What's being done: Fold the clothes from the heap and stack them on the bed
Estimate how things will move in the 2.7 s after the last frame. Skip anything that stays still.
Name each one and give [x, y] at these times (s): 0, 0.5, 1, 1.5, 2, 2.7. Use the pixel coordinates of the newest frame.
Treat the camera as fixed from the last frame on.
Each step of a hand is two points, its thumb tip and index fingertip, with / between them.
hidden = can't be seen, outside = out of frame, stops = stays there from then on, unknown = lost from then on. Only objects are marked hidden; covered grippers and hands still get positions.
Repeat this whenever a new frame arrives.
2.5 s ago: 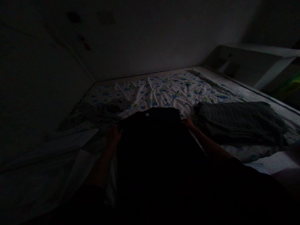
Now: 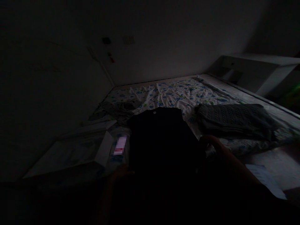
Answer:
left hand: [138, 174]/[129, 173] [133, 163]/[127, 167] [132, 163]/[126, 164] [129, 154]/[127, 155] [128, 154]/[128, 152] [141, 145]/[142, 143]

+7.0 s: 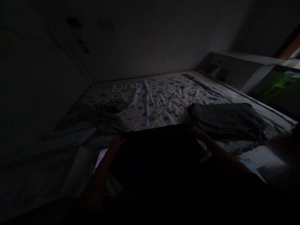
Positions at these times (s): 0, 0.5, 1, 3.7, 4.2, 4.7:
left hand: [128, 137]/[125, 138] [130, 149]/[126, 147] [126, 162]/[123, 155] unknown
right hand: [181, 130]/[185, 129] [188, 136]/[190, 136] [193, 142]/[191, 137] [188, 146]/[188, 137] unknown

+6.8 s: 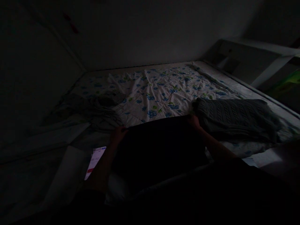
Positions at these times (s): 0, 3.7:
dark navy T-shirt: [160, 150] [246, 120]
left hand: [127, 130]/[127, 129] [130, 159]/[131, 153]
right hand: [188, 119]/[188, 115] [181, 149]/[179, 144]

